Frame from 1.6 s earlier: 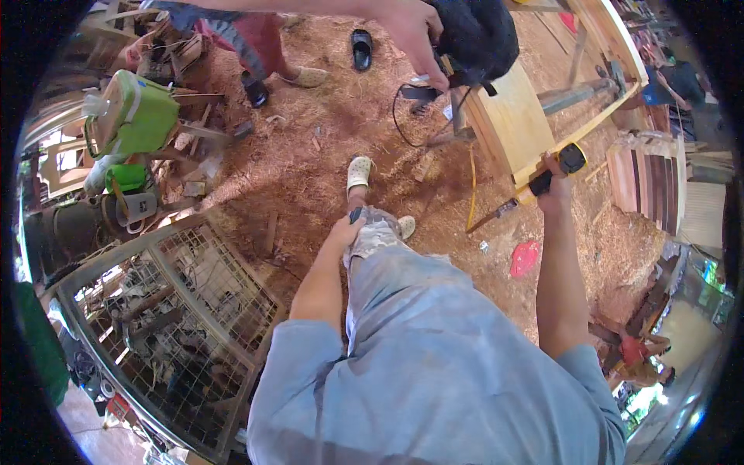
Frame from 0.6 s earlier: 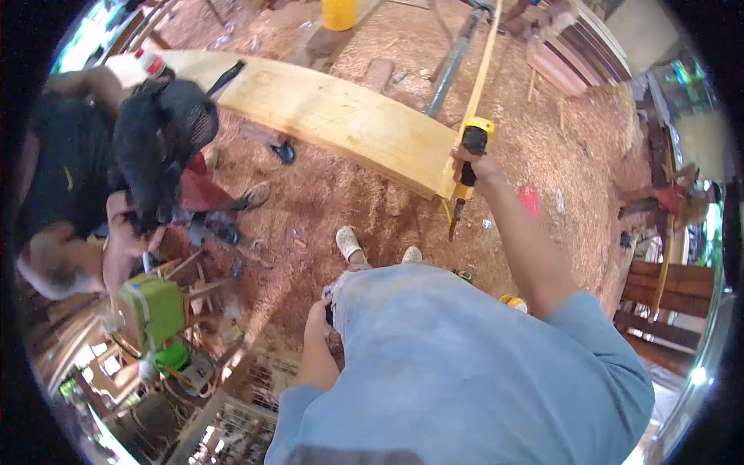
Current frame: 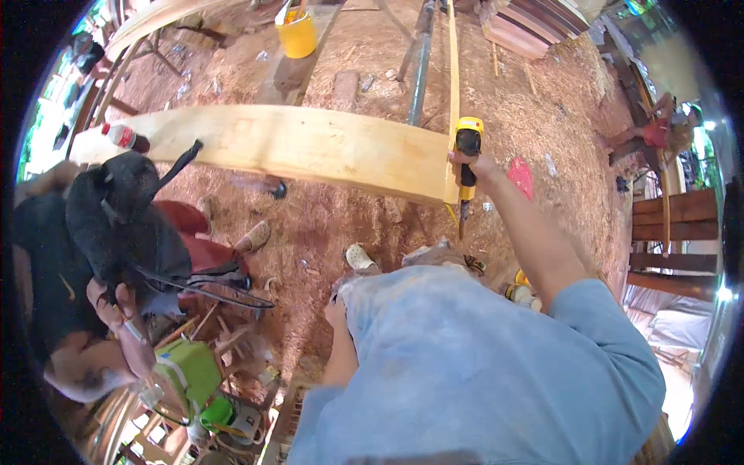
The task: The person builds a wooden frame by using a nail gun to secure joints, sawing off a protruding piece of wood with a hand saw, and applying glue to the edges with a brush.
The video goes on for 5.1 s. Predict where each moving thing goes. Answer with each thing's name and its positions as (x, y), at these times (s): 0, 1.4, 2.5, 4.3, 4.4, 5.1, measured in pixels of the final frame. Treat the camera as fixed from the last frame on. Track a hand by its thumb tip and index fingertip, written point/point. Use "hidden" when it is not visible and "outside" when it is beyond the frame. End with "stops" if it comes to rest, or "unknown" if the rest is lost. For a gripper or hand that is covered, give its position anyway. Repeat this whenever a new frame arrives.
yellow and black nail gun: (467, 145) (455, 150) (456, 173) (445, 175) (444, 175) (454, 169)
left hand: (344, 297)/(344, 301) (437, 188)/(435, 199) (431, 197)/(429, 196) (442, 231)/(427, 202) (442, 231)/(427, 200) (393, 204)/(376, 205)
right hand: (447, 152)/(453, 153) (433, 158)/(439, 160) (435, 188)/(438, 179) (432, 191)/(434, 182) (431, 193)/(433, 183) (433, 185)/(436, 178)

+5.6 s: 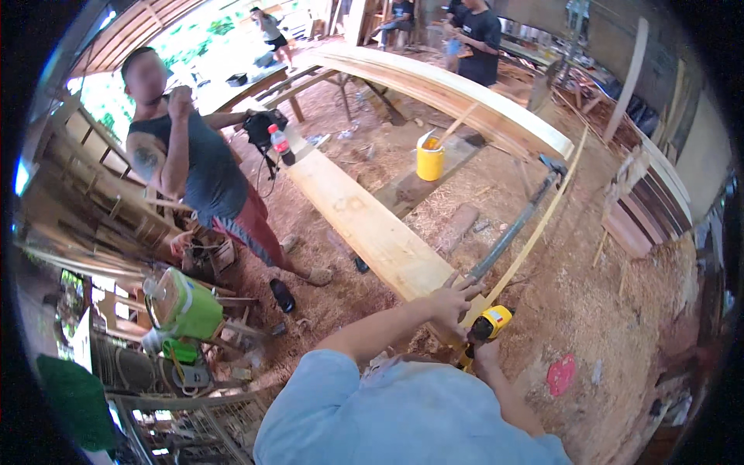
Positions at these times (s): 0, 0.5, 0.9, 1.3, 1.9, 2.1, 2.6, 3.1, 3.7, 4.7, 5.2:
yellow and black nail gun: (488, 327) (485, 327) (487, 327) (488, 326) (529, 341) (566, 352) (480, 394) (479, 377) (480, 373) (474, 380) (473, 384)
left hand: (462, 336)/(459, 309) (461, 337)/(460, 314) (459, 337)/(460, 312) (459, 339)/(458, 314) (466, 337)/(465, 313) (471, 336)/(466, 312) (478, 333)/(476, 315) (482, 332)/(482, 314) (482, 331)/(485, 313) (486, 332)/(492, 312) (486, 331)/(492, 309)
right hand: (468, 328)/(472, 325) (466, 329)/(475, 326) (467, 332)/(474, 329) (466, 330)/(473, 326) (507, 342)/(511, 341) (537, 359)/(546, 349) (472, 406)/(480, 387) (468, 395)/(478, 369) (468, 392)/(478, 369) (462, 395)/(474, 373) (465, 400)/(477, 376)

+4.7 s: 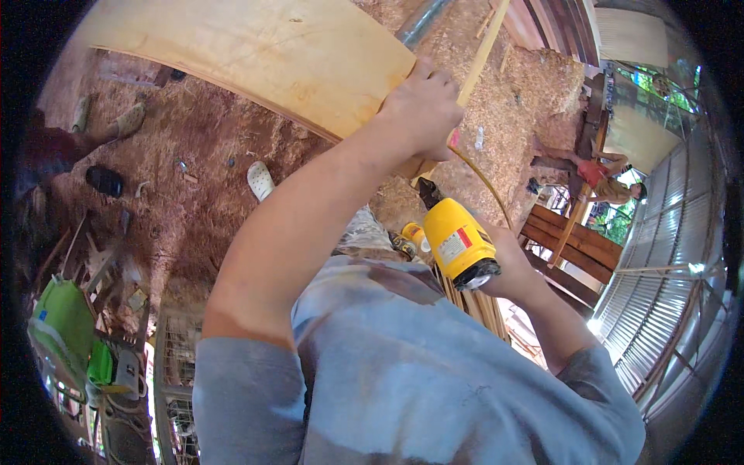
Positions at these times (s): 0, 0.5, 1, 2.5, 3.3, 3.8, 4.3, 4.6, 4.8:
yellow and black nail gun: (456, 241) (452, 241) (452, 241) (494, 116) (507, 126) (510, 127) (511, 120) stops
left hand: (439, 148)/(440, 114) (438, 146)/(439, 109) (441, 148)/(438, 112) (436, 120)/(410, 103) (467, 63)/(464, 53) (468, 63)/(469, 58) stops
right hand: (450, 267)/(449, 225) (450, 270)/(452, 228) (449, 270)/(450, 225) (506, 153)/(489, 122) (513, 162)/(497, 133) (515, 166)/(498, 132) (520, 160)/(499, 126) stops

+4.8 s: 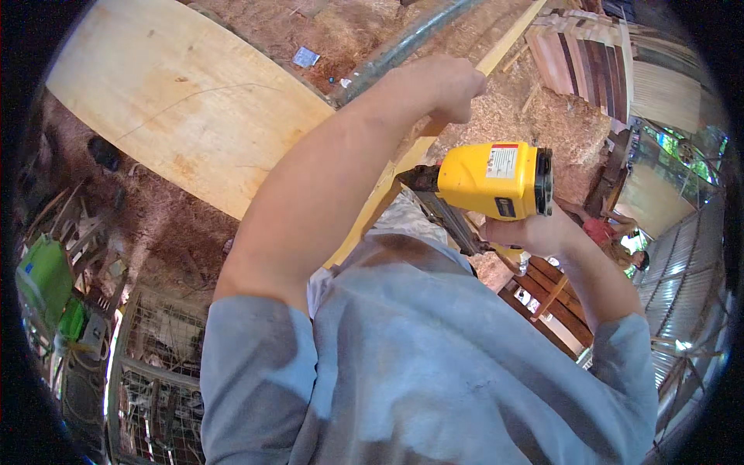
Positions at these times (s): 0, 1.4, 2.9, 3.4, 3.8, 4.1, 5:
yellow and black nail gun: (488, 183) (462, 250) (477, 218) (474, 219) (439, 269) (455, 247) (448, 244)
right hand: (483, 236)/(467, 191) (453, 295)/(445, 262) (475, 262)/(463, 229) (470, 260)/(458, 231) (447, 302)/(438, 274) (451, 292)/(440, 263) (446, 287)/(434, 259)

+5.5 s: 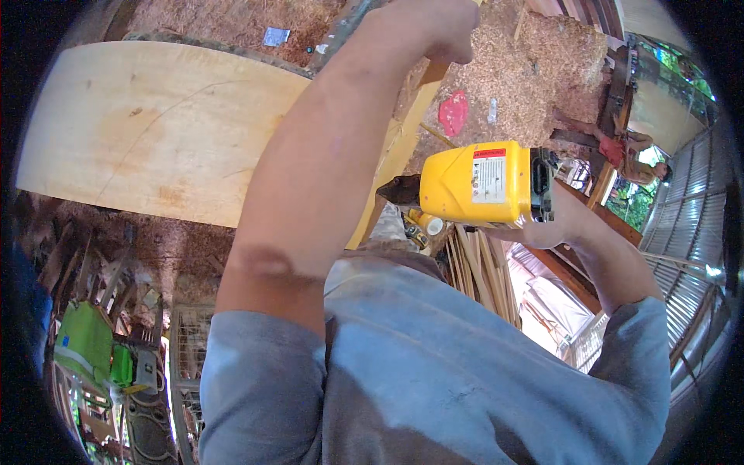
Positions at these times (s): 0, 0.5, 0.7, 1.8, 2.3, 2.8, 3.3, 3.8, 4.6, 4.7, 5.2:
yellow and black nail gun: (479, 185) (471, 206) (467, 229) (459, 225) (456, 226) (460, 214) (461, 210) (441, 226) (505, 83) (512, 51) hidden
left hand: (452, 48)/(446, 35) (457, 49)/(448, 34) (456, 42)/(444, 28) (456, 45)/(443, 31) (453, 45)/(441, 28) (449, 47)/(438, 35) (445, 44)/(431, 27) (410, 19)/(372, 11) (398, 158)/(353, 112) (393, 169)/(343, 140) (325, 219)/(300, 204)
right hand: (486, 233)/(464, 201) (478, 247)/(463, 215) (476, 266)/(466, 238) (464, 266)/(449, 235) (470, 263)/(455, 236) (469, 258)/(449, 230) (468, 246)/(451, 216) (449, 252)/(438, 226) (499, 101)/(500, 84) (516, 65)/(510, 48) unknown

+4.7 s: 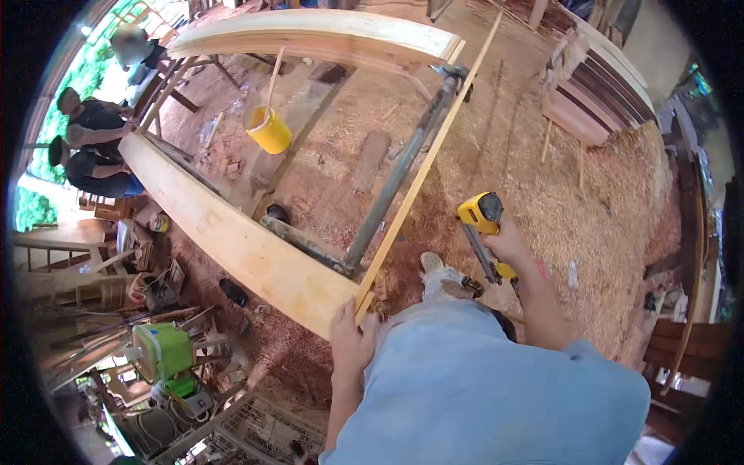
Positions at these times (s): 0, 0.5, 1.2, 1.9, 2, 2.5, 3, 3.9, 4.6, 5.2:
yellow and black nail gun: (482, 223) (525, 83) (405, 34) stops
left hand: (374, 316)/(353, 298) (337, 337)/(330, 327) (341, 346)/(327, 341) (371, 323)/(349, 315) (370, 327)/(339, 312) (291, 265)/(284, 284) (278, 259)/(275, 280) (279, 257)/(276, 277) (327, 298)/(309, 293) (349, 358)/(341, 362)
right hand: (481, 235)/(481, 222) (539, 85)/(528, 86) (403, 39)/(407, 32) (414, 52)/(416, 28) (420, 48)/(421, 26) (417, 103)/(404, 83) (414, 87)/(395, 69) (411, 73)/(393, 50) (388, 249)/(372, 245) (356, 335)/(333, 335)

